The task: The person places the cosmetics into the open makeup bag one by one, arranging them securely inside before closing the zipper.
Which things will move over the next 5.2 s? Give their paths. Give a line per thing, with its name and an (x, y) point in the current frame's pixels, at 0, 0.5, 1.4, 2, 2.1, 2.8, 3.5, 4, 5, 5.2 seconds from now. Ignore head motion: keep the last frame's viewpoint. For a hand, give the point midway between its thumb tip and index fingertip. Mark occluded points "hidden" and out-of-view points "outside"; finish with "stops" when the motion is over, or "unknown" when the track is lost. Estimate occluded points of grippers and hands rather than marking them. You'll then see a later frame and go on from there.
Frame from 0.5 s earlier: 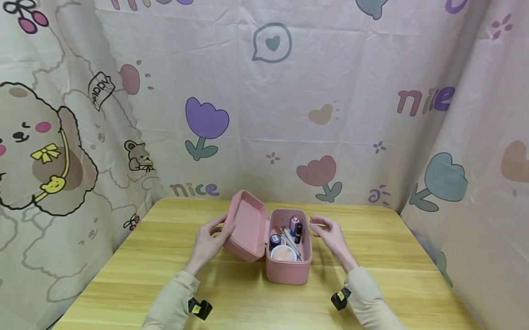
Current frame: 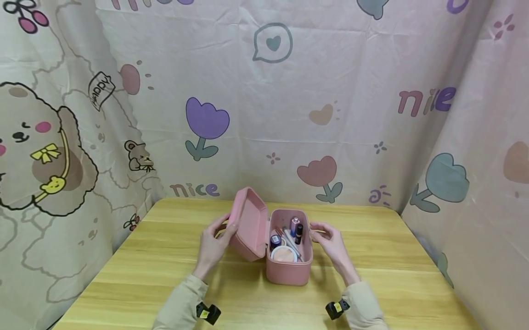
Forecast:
pink makeup case with silver handle: (280, 244) (281, 243) (286, 241) (287, 240) stops
left hand: (228, 219) (235, 218) (263, 220) (276, 224) (273, 224) (267, 234) (270, 236) (267, 235) (261, 245) (262, 246)
right hand: (307, 229) (308, 235) (305, 236) (308, 234) (308, 234) (308, 236) (307, 236) (304, 234) (299, 243) (299, 245)

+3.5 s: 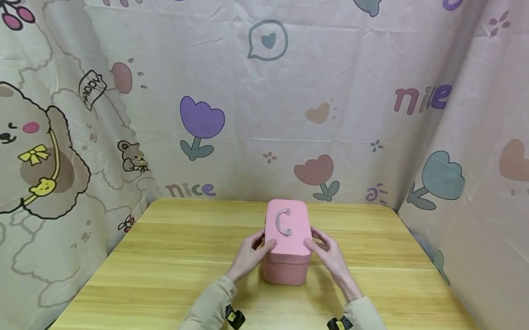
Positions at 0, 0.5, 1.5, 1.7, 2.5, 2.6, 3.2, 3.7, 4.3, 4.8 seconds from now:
left hand: (266, 236) (264, 235) (258, 245) (258, 246) (257, 251) (257, 250) (256, 258) (258, 269) (273, 278) (286, 277)
right hand: (304, 236) (301, 234) (296, 243) (296, 245) unknown

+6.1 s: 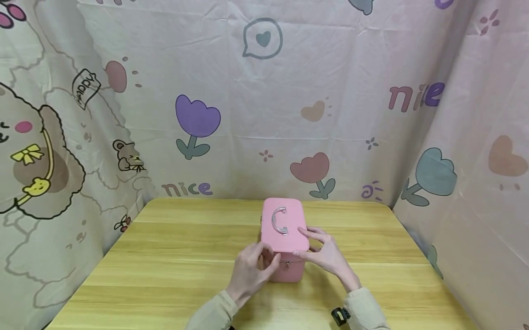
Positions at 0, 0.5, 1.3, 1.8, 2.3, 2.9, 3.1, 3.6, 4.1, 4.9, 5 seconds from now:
left hand: (271, 259) (263, 231) (260, 231) stops
right hand: (292, 242) (292, 242) (287, 242) (284, 241) (292, 269) (277, 280) (275, 278) (280, 277) (279, 276) (301, 271) (302, 270)

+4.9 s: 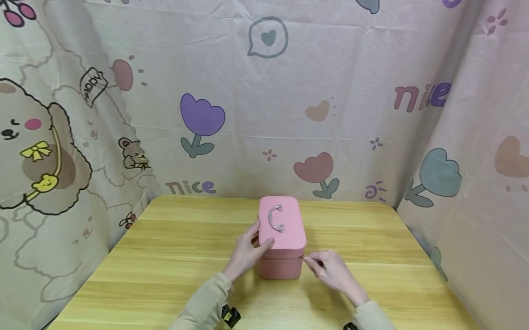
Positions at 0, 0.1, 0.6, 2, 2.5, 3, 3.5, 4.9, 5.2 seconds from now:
left hand: (261, 229) (261, 230) (259, 230) (254, 229) (254, 230) (254, 229) (249, 229) (249, 225) (249, 224)
right hand: (304, 270) (305, 269) (300, 267) (275, 271) (280, 268) (287, 264) (285, 271) (267, 270) (265, 270)

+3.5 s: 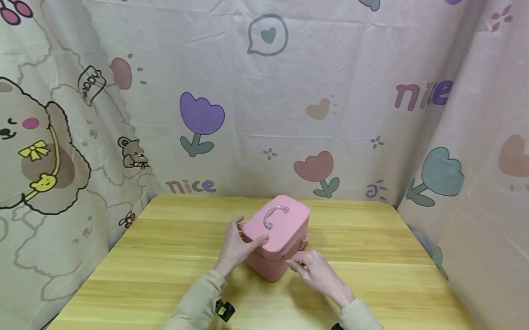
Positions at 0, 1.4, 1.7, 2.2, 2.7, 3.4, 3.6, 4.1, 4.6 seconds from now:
right hand: (285, 271) (267, 270) (265, 270) (266, 270) (280, 270) (301, 267) (309, 267) stops

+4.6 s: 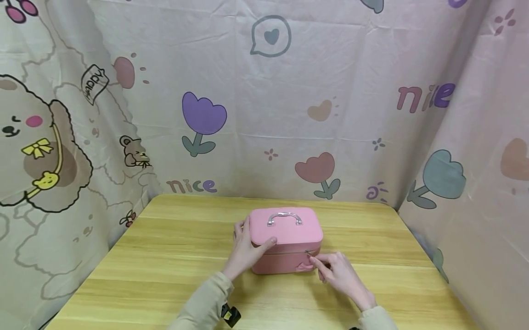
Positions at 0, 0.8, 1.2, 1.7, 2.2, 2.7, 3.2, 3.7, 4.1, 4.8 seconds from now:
left hand: (255, 228) (253, 222) (254, 223) (253, 223) (253, 222) (246, 220) (251, 222) (258, 221) stops
right hand: (309, 271) (297, 274) (299, 273) (314, 273) (310, 270) (296, 270) (287, 272) (284, 274) (287, 273) (295, 270)

